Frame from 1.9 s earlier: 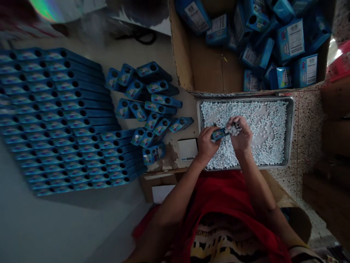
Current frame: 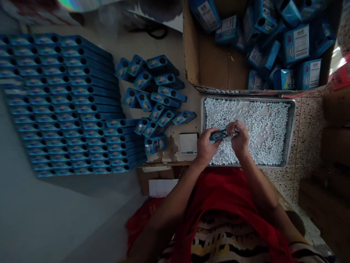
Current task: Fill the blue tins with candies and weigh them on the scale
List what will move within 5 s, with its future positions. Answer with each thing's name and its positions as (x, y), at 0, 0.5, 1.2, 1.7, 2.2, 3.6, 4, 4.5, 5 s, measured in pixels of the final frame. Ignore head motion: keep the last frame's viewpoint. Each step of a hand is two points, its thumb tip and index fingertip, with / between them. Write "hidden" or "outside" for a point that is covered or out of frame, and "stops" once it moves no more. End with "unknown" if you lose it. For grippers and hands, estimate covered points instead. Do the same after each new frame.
blue candy tin: (218, 135) (224, 136) (168, 144) (166, 119) (162, 134) stops
blue candy tin: (285, 79) (285, 79) (285, 79) (285, 79) (282, 70) hidden (211, 134) (231, 120) (242, 125)
left hand: (221, 139)/(218, 131) (217, 139)/(218, 131) (161, 152)/(158, 149) (174, 127)/(173, 123) (248, 73)/(253, 70) unknown
right hand: (238, 121)/(233, 133) (250, 130)/(250, 130) (236, 138)/(236, 133) (312, 69)/(319, 61) (282, 71)/(295, 58) (215, 164)/(210, 164) (246, 137)/(244, 131) (249, 129)/(254, 122) (260, 128)/(256, 127)

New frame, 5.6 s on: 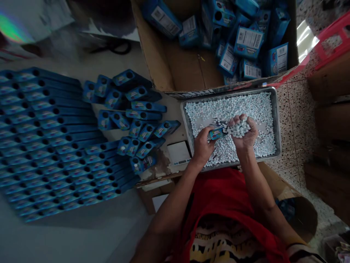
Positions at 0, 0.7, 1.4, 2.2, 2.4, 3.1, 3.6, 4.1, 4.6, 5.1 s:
blue candy tin: (216, 134) (215, 134) (213, 136) (218, 124) (220, 120) (211, 135) (209, 135) (203, 138) (207, 134) (204, 136)
left hand: (218, 136)/(215, 129) (219, 137)/(214, 131) (216, 138)/(211, 133) (221, 127)/(211, 125) (218, 125)/(212, 123) (211, 140)/(207, 132) (209, 141)/(204, 133) (209, 139)/(202, 131) (205, 139)/(206, 131) (205, 140)/(200, 132)
right hand: (247, 116)/(242, 121) (239, 117)/(232, 123) (231, 129)/(217, 136) (230, 127)/(228, 120) (233, 127)/(230, 123) (231, 118)/(227, 120) (234, 116)/(221, 125) (228, 117)/(219, 129) (232, 124)/(231, 126) (218, 115)/(222, 109)

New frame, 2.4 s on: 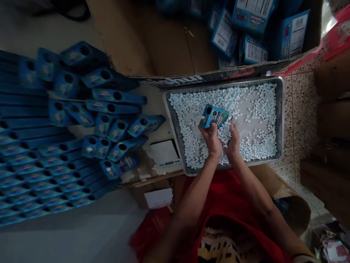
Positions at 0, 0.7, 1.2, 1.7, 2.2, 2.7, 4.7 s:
blue candy tin: (214, 117) (201, 136) (199, 136) (193, 138) (197, 134) (192, 136) (106, 171)
blue candy tin: (253, 12) (253, 12) (253, 12) (253, 12) (253, 12) (253, 12) (259, 8)
left hand: (211, 124)/(205, 120) (201, 143)/(196, 132) (199, 143)/(193, 133) (200, 139)/(192, 130) (196, 139)/(196, 130) (193, 142)/(188, 132) (102, 179)/(45, 175)
right hand: (230, 125)/(227, 121) (225, 120)/(220, 121) (229, 117)/(212, 128) (222, 117)/(210, 131) (228, 123)/(227, 125) (213, 110)/(218, 102) (261, 8)/(275, 0)

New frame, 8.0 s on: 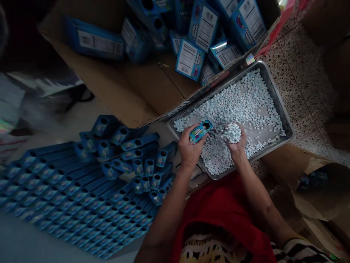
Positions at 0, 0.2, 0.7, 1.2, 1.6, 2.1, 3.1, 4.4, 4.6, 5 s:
blue candy tin: (200, 131) (208, 135) (208, 139) (206, 141) (209, 139) (210, 139) (191, 134) (206, 141) (207, 141) (210, 140)
left hand: (207, 135)/(200, 127) (207, 138)/(207, 129) (209, 140)/(209, 131) (210, 143)/(208, 136) (211, 142)/(210, 135) (212, 142)/(211, 134) (198, 135)/(189, 130) (209, 144)/(206, 137) stops
right hand: (238, 124)/(235, 124) (242, 121)/(239, 122) (231, 118)/(225, 122) (235, 118)/(229, 123) (228, 125)/(220, 130) (235, 119)/(224, 130) (249, 110)/(256, 102) (217, 129)/(208, 132) (224, 123)/(208, 121) (221, 134)/(212, 144)

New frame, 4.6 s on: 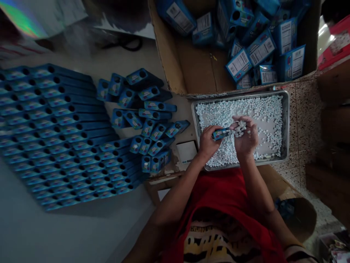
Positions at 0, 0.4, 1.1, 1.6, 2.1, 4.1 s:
blue candy tin: (221, 134) (224, 133) (213, 134) (215, 132) (219, 134) (176, 109)
left hand: (222, 137)/(223, 130) (222, 136)/(225, 130) (215, 136)/(211, 129) (219, 136)/(213, 129) (221, 137)/(219, 130) (176, 113)/(175, 107)
right hand: (254, 123)/(238, 117) (249, 130)/(233, 136) (229, 146)/(230, 132) (237, 141)/(236, 139) (230, 136)/(223, 134) unknown

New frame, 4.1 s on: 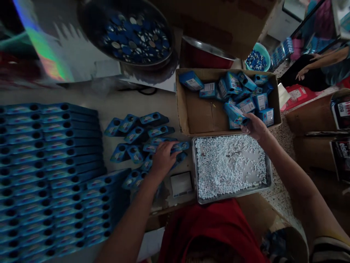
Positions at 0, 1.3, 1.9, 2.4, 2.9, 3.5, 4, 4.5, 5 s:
blue candy tin: hidden hidden (220, 158) (225, 165) (221, 165) (220, 165) (219, 165) (218, 163) (218, 162)

